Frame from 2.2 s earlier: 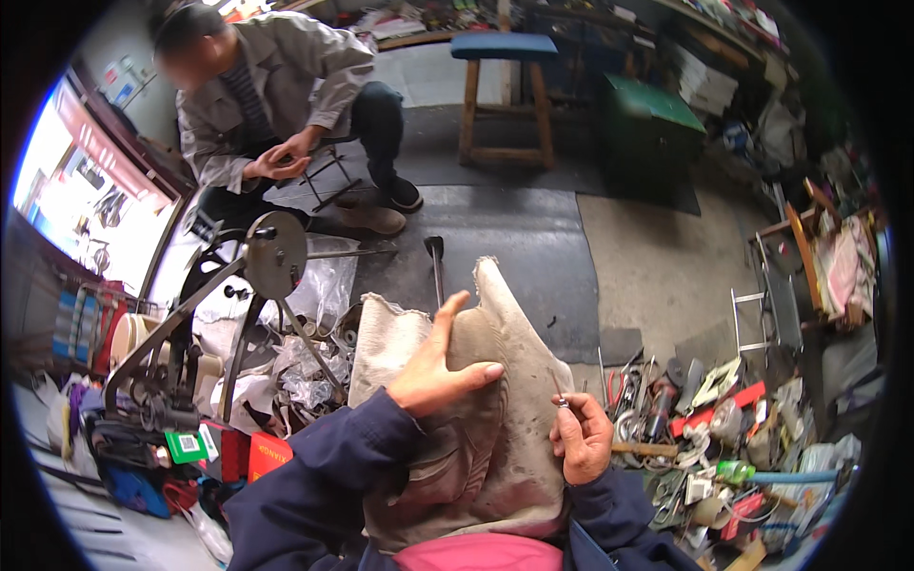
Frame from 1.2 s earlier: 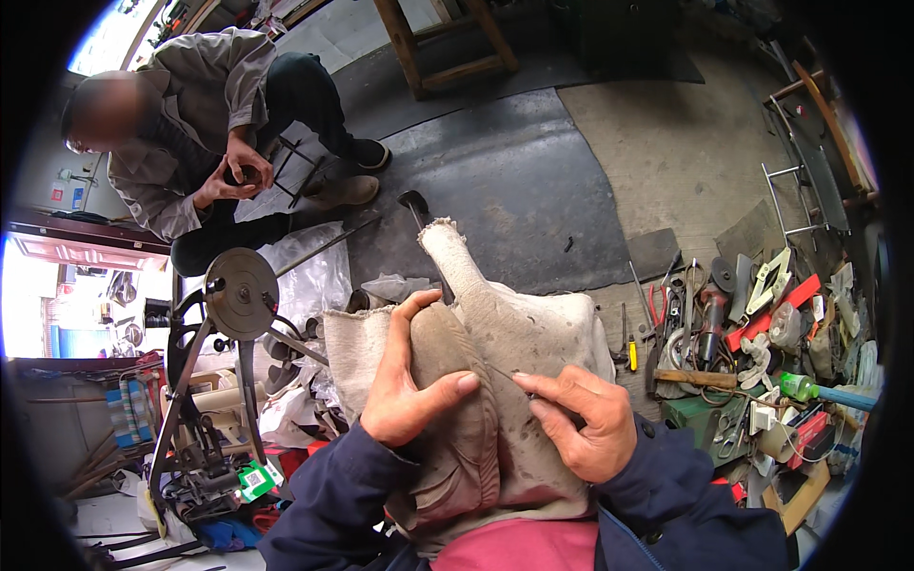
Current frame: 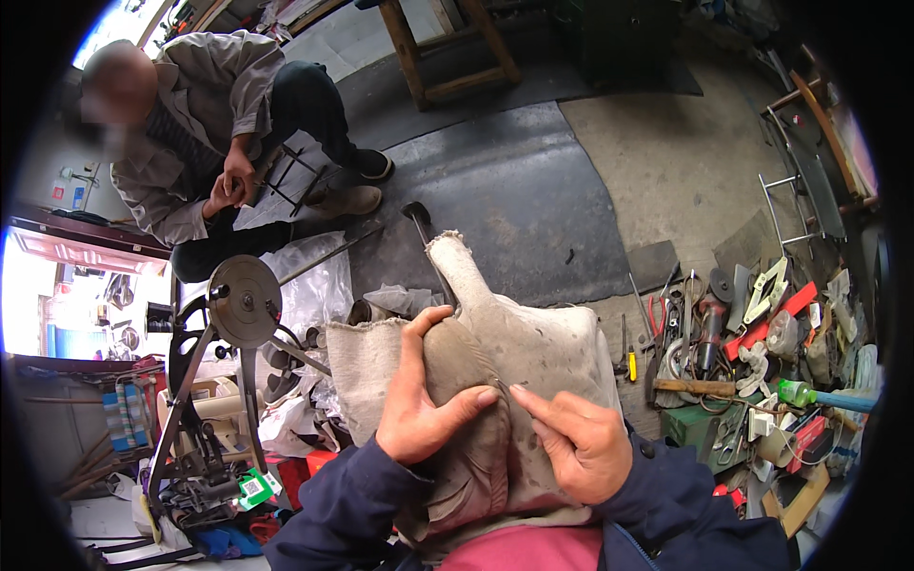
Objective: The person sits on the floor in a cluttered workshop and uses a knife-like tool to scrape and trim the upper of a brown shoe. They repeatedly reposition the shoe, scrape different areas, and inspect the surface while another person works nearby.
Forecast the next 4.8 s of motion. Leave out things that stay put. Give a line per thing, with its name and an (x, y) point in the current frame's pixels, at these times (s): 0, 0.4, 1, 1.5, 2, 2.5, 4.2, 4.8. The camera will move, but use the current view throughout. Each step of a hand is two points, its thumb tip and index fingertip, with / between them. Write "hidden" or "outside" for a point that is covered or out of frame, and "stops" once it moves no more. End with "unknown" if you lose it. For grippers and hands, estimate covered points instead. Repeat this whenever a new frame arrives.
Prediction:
brown suede shoe: (466, 424) (470, 432) (490, 405) (493, 400) (501, 391) (491, 397) (539, 429) (521, 406)
metal awl: (531, 408) (529, 405) (539, 407) (540, 408) (540, 402) (545, 390) (583, 419) (577, 407)
left hand: (497, 397)/(448, 310) (505, 415)/(463, 321) (520, 424)/(491, 320) (518, 424)/(498, 316) (524, 417)/(498, 319) (519, 411)/(481, 304) (542, 476)/(562, 448) (514, 494)/(539, 476)
right hand: (544, 429)/(520, 391) (568, 431)/(532, 400) (603, 423)/(548, 406) (600, 423)/(545, 403) (584, 417)/(543, 400) (584, 398)/(541, 388) (612, 427)/(583, 418) (587, 406)/(572, 395)

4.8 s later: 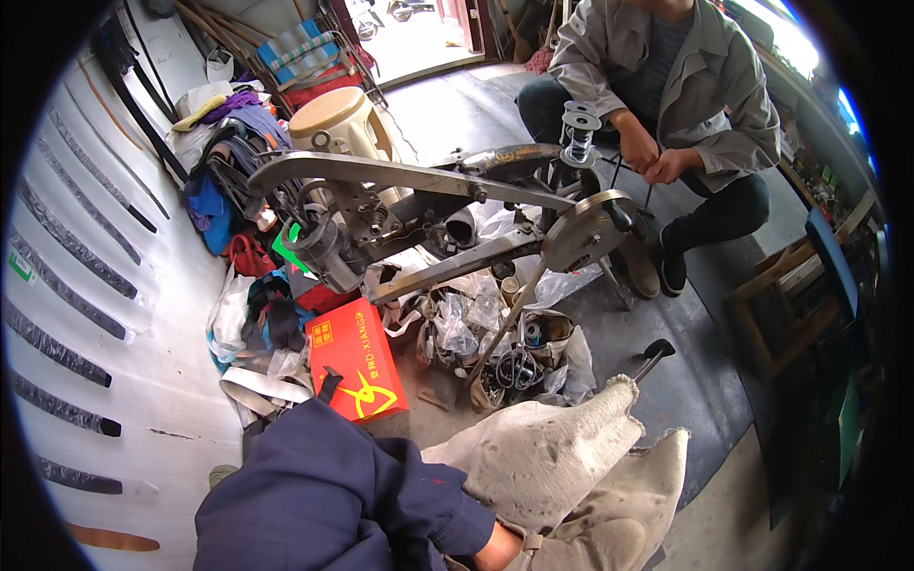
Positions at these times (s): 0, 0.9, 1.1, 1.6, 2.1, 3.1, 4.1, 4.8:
brown suede shoe: (578, 550) (565, 563) (570, 560) (566, 541) (604, 546) (607, 564) (592, 553) (553, 555)
metal awl: outside outside outside (655, 557) hidden hidden hidden outside
orange thread spool: hidden hidden hidden hidden hidden hidden (328, 447) (440, 454)
left hand: outside outside outside (380, 458)/(388, 459) (379, 515)/(379, 510) (325, 450)/(324, 451) (320, 455)/(329, 447) (334, 423)/(358, 355)
right hand: outside outside outside (653, 566)/(650, 557) (676, 559)/(674, 548) outside/(674, 567) outside/(663, 562) outside/(602, 459)

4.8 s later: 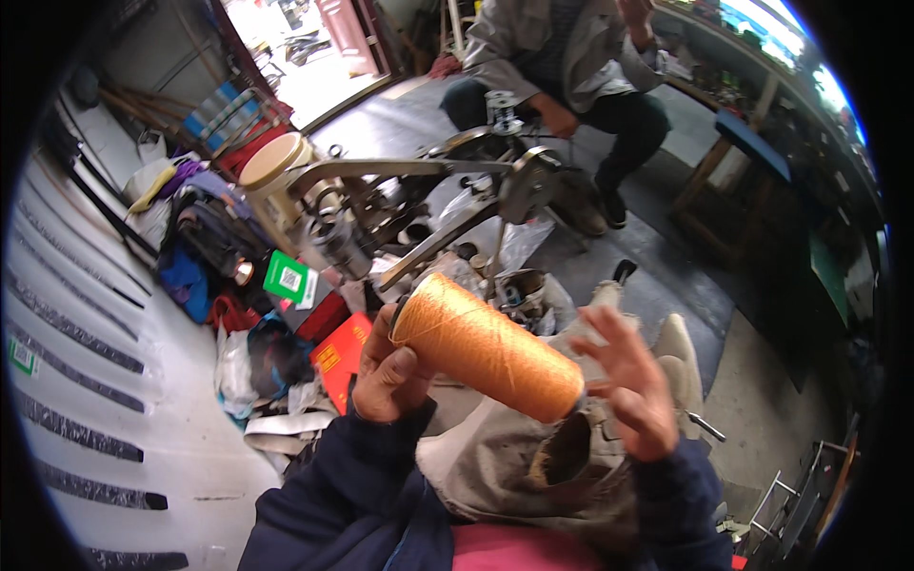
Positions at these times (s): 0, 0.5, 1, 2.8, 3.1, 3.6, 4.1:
orange thread spool: (488, 348) (421, 354) (457, 425) hidden hidden hidden hidden
strand of orange thread: hidden hidden hidden (655, 470) (736, 441) (663, 449) (639, 487)
left hand: (399, 356)/(401, 297) (374, 332)/(411, 315) (447, 406)/(444, 409) (487, 455)/(498, 444) (417, 402)/(412, 413) (88, 211)/(104, 215) (616, 512)/(635, 493)
right hand: (628, 401)/(603, 310) (777, 459)/(776, 455) unknown

